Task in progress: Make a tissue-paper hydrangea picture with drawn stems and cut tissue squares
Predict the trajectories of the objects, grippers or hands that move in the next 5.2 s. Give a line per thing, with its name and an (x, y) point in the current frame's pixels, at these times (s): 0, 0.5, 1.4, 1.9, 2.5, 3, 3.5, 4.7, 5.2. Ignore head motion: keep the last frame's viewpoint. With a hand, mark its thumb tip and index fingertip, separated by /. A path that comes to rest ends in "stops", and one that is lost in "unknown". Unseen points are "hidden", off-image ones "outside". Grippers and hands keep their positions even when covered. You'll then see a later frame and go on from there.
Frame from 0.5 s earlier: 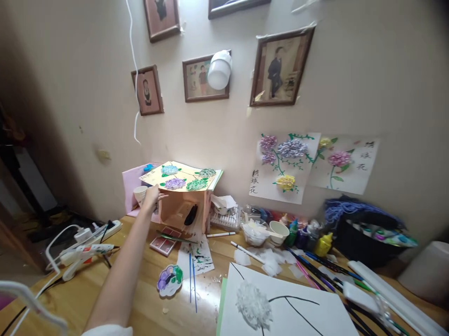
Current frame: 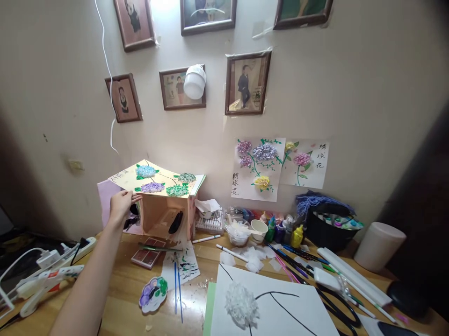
yellow hydrangea picture: (156, 180) (176, 175) (291, 266) (299, 291) (270, 152) (265, 156) (274, 170) hidden hidden
white paper with drawn stems and tissue flower: (270, 310) (270, 310) (270, 310) (270, 310) (270, 310) (270, 310) (270, 310) outside (277, 333)
left hand: (134, 194)/(136, 193) (141, 183)/(143, 185) (249, 265)/(244, 265) (238, 262)/(237, 265) (240, 156)/(237, 158) (238, 160)/(235, 162) (241, 174)/(236, 177) (254, 330)/(246, 278) (257, 315)/(252, 282)

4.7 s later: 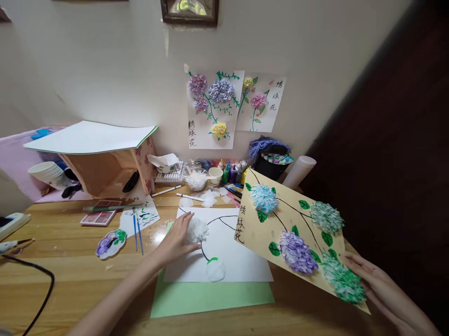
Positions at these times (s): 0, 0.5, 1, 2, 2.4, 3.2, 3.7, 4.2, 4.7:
yellow hydrangea picture: hidden hidden (390, 262) (355, 251) stops
white tissue sheet: (281, 192) (281, 192) (281, 192) (281, 192) (281, 192) (269, 186) (268, 187) (269, 186) (224, 197)
folded white tissue strip: (280, 195) (280, 195) (280, 195) (280, 195) (280, 195) (268, 187) (268, 188) (269, 187) (224, 197)
left hand: (200, 245)/(196, 215) (204, 236)/(203, 215) (213, 237)/(215, 216) (216, 239)/(220, 222) (216, 240)/(219, 223) (192, 189)/(197, 185) (194, 193)/(199, 189) (199, 199)/(203, 196) (221, 186)/(224, 185)

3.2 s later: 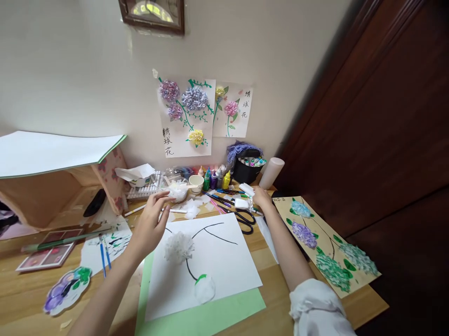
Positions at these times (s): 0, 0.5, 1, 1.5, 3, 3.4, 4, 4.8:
white tissue sheet: (248, 189) (248, 190) (249, 189) (208, 210) (173, 209) (206, 216) (199, 214) (200, 201)
folded white tissue strip: (248, 190) (248, 191) (249, 190) (208, 210) (249, 187) (252, 194) stops
left hand: (171, 206)/(178, 200) (174, 210)/(180, 203) (181, 214)/(185, 210) (203, 198)/(206, 196) (177, 187)/(177, 191) (199, 201)/(198, 201) (195, 201)/(198, 202) (199, 203)/(204, 201)
right hand: (255, 197)/(253, 190) (253, 198)/(253, 192) (253, 194)/(254, 189) (208, 202)/(202, 199) (251, 189)/(251, 185) (205, 206)/(195, 203) (200, 209)/(196, 198) (203, 201)/(204, 204)

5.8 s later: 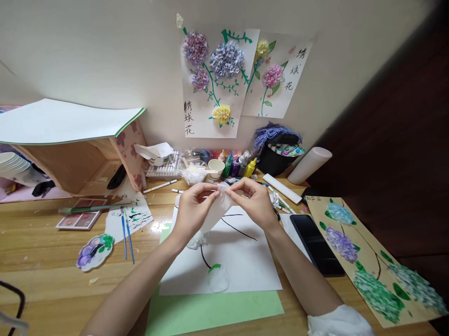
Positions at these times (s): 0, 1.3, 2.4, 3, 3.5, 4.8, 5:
white tissue sheet: (216, 208) (224, 205) (219, 202) (206, 191) hidden (177, 169) (175, 169)
black scissors: (276, 214) (276, 214) (276, 214) (276, 214) (259, 204) (212, 213) (213, 211)
left hand: (221, 193)/(220, 190) (229, 198)/(226, 199) (217, 189)/(216, 204) (203, 180)/(200, 196) unknown
right hand: (228, 191)/(230, 192) (229, 188)/(232, 190) (225, 194)/(223, 191) (222, 207)/(221, 214) (269, 213)/(263, 209) (236, 194)/(211, 224) (235, 194)/(215, 223)

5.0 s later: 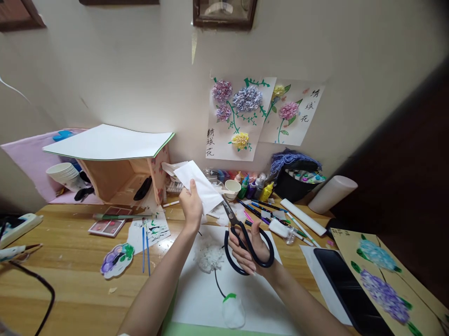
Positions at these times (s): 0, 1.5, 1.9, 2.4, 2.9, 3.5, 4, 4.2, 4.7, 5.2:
white tissue sheet: (199, 187) (208, 192) (214, 196) (219, 200) (226, 203) (235, 208) (241, 213) (244, 215) (236, 206) (224, 193)
black scissors: (239, 231) (247, 231) (248, 229) (251, 227) (256, 222) (261, 219) (271, 216) (279, 210) (272, 212) (263, 216)
left hand: (193, 180)/(198, 190) (205, 184)/(208, 193) (211, 186)/(214, 193) (216, 189)/(220, 198) (224, 191)/(227, 200) (232, 195)/(234, 207) (240, 201)/(244, 211) (239, 200)/(242, 211) (235, 198)/(233, 208) (226, 192)/(224, 198)
right hand: (255, 217)/(236, 244) (262, 216)/(238, 242) (261, 213)/(240, 238) (262, 212)/(241, 236) (268, 211)/(241, 233) (270, 210)/(252, 241) (272, 204)/(246, 224) (289, 200)/(261, 216) (241, 216)/(249, 216) (252, 208)/(244, 221)

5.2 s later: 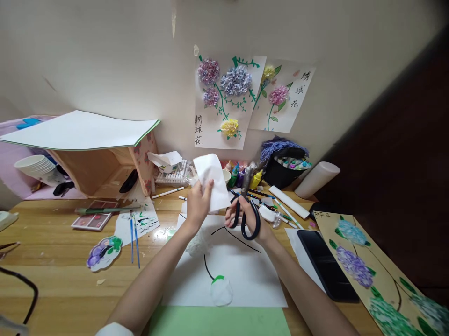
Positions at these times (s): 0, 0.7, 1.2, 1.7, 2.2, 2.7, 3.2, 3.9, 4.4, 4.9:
white tissue sheet: (212, 182) (203, 179) (202, 178) (206, 181) (212, 183) (215, 187) (210, 191) (212, 192) (215, 193) (218, 194)
black scissors: (245, 203) (221, 228) (220, 226) (221, 224) (223, 221) (226, 220) (221, 224) (222, 224) (224, 223) (227, 222)
left hand: (213, 181)/(212, 187) (203, 178)/(204, 181) (202, 177)/(202, 182) (206, 178)/(207, 184) (210, 181)/(212, 190) (214, 182)/(215, 193) (205, 176)/(208, 186) (206, 180)/(204, 193) (211, 181)/(209, 194) (215, 183)/(212, 197)
right hand: (238, 195)/(231, 209) (222, 221)/(214, 236) (212, 229)/(214, 235) (214, 224)/(216, 231) (219, 222)/(217, 229) (222, 219)/(219, 227) (210, 224)/(216, 230) (212, 222)/(214, 229) (211, 223)/(215, 226) (216, 221)/(215, 224)

